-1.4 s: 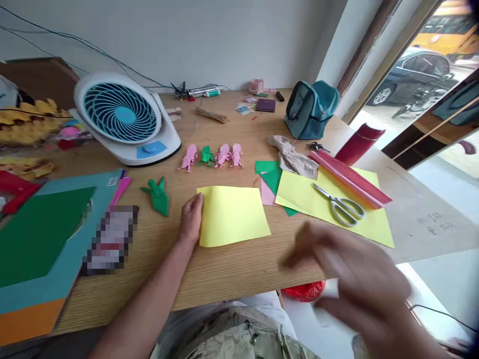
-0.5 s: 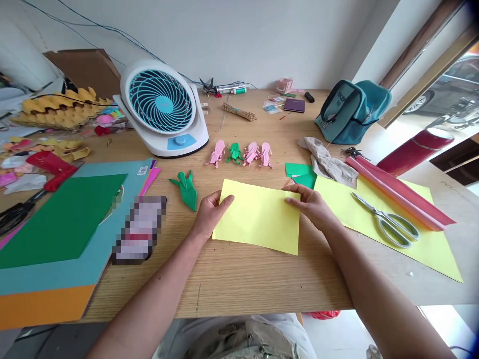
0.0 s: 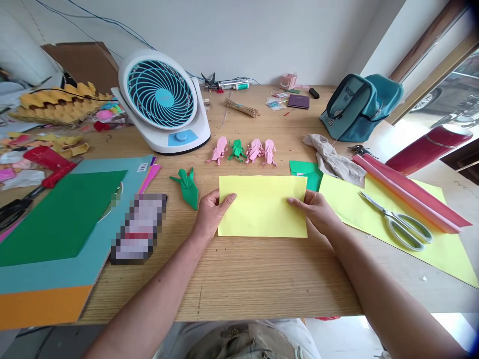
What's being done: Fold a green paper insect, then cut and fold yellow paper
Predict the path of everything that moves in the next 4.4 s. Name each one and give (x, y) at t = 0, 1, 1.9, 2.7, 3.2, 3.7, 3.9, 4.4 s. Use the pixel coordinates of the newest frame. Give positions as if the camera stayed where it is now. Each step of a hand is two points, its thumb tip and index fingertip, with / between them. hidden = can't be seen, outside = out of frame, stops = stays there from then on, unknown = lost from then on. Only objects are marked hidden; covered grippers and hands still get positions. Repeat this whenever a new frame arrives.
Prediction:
small yellow paper sheet: (263, 206) (282, 193) (282, 190) (268, 199) (263, 184) (265, 189) (264, 191) (264, 185)
left hand: (238, 196)/(236, 196) (247, 214)/(244, 189) (222, 199)/(237, 186) (244, 213)/(249, 197) (236, 200)/(236, 190) (240, 200)/(240, 196) (239, 202)/(238, 197) (238, 203)/(236, 199)
right hand: (291, 200)/(285, 195) (307, 185)/(305, 184) (308, 185)/(306, 184) (302, 189)/(308, 172) (298, 204)/(297, 184) (290, 217)/(293, 200) (293, 209)/(290, 201) (300, 196)/(296, 203)

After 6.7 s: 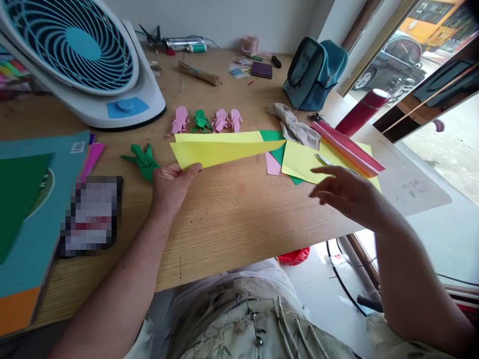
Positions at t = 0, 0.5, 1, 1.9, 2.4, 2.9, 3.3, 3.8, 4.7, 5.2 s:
small yellow paper sheet: (223, 151) (228, 154) (235, 161) (228, 180) (224, 183) (224, 188) (218, 187) (222, 188) (223, 183) (243, 198)
left hand: (201, 164)/(197, 166) (205, 169)/(204, 165) (214, 177)/(211, 173) (182, 184)/(199, 182) (237, 209)/(238, 193) (228, 202)/(221, 209) (233, 206)/(227, 208) (231, 199)/(219, 210) (228, 206)/(241, 207) (235, 206)/(233, 204)
right hand: (318, 197)/(312, 176) (262, 166)/(257, 155) (263, 167)/(263, 173) (263, 183)/(253, 184) (262, 193)/(249, 199) (259, 197)/(253, 189) (265, 194)/(265, 198) (270, 195)/(267, 197) (264, 199)/(259, 192) (265, 187)/(257, 167)

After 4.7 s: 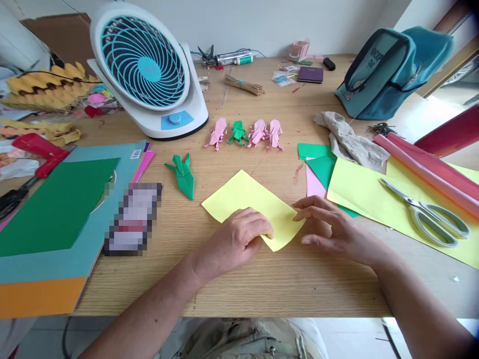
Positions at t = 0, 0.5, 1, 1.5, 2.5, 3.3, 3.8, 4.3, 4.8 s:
small yellow paper sheet: (253, 205) (275, 230) (261, 212) (274, 214) (263, 223) (269, 214) (275, 208) (268, 215) (262, 221)
left hand: (256, 235)/(272, 241) (265, 244)/(263, 244) (244, 200)/(235, 204) (270, 259)/(268, 210) (256, 224)/(251, 228) (259, 202)/(255, 197) (262, 192)/(258, 185) (255, 198)/(251, 191) (250, 211)/(243, 216)
right hand: (301, 234)/(296, 223) (303, 216)/(297, 192) (287, 251)/(275, 216) (304, 224)/(288, 222) (308, 241)/(301, 244) (311, 239)/(311, 242) (312, 236)/(312, 236) (313, 240)/(314, 244) (306, 244)/(311, 249)

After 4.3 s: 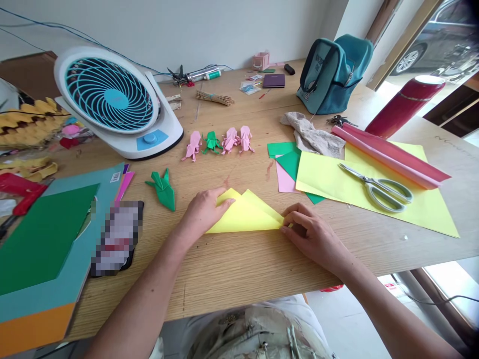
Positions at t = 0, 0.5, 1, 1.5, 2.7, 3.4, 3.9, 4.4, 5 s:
small yellow paper sheet: (244, 213) (238, 220) (241, 226) (245, 225) (236, 210) (248, 205) (210, 195) (228, 202) (218, 224)
left hand: (232, 200)/(228, 194) (225, 212)/(222, 218) (235, 223)/(229, 224) (233, 221)/(226, 223) (203, 223)/(220, 206) (260, 250)/(247, 202) (193, 202)/(196, 191) (245, 246)/(238, 202) (231, 227)/(211, 241)
right hand: (284, 228)/(285, 231) (279, 232)/(284, 237) (254, 221)/(252, 215) (262, 200)/(261, 201) (270, 206)/(262, 205) (267, 199)/(271, 191) (256, 200)/(259, 176) (256, 203)/(258, 194) (275, 234)/(263, 222)

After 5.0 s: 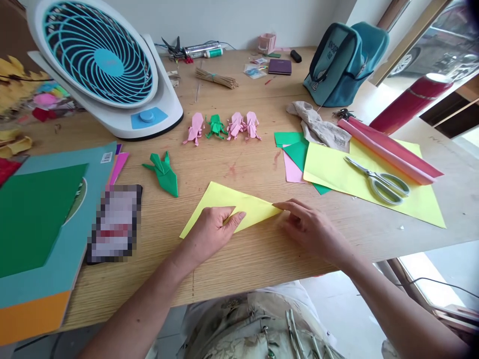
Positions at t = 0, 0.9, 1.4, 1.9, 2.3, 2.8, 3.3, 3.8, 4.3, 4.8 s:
left hand: (243, 213)/(223, 227) (238, 206)/(234, 211) (236, 196)/(232, 198) (240, 200)/(235, 200) (240, 198)/(234, 198) (238, 197)/(230, 200) stops
right hand: (286, 221)/(274, 210) (280, 216)/(281, 216) (287, 215)/(282, 202) (282, 235)/(272, 220) (278, 245)/(267, 224) (279, 245)/(269, 221) (284, 243)/(272, 221) stops

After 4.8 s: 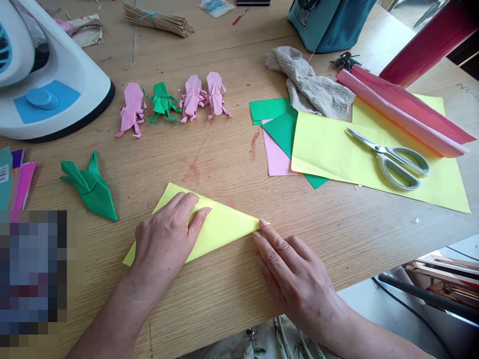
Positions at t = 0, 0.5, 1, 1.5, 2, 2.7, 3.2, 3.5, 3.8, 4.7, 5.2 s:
small yellow paper sheet: (198, 221) (197, 223) (198, 223) (197, 222) (198, 221) (196, 222) (194, 225) (193, 224) (193, 225) (187, 227) (186, 230)
left hand: (203, 209)/(194, 216) (203, 208)/(195, 216) (204, 207)/(197, 213) (205, 207)/(195, 215) (204, 208)/(194, 215) (205, 207)/(198, 211) (206, 208)/(200, 208) (206, 207)/(199, 206) (204, 206)/(196, 199) (215, 220)/(213, 216) (244, 251)/(246, 216)
right hand: (270, 263)/(254, 238) (272, 263)/(254, 238) (272, 262)/(253, 243) (271, 262)/(253, 241) (271, 262)/(254, 240) (269, 259)/(253, 237) (260, 257)/(256, 228) (259, 255)/(255, 228) (260, 254)/(254, 228) (259, 252)/(255, 226) (264, 253)/(256, 228)

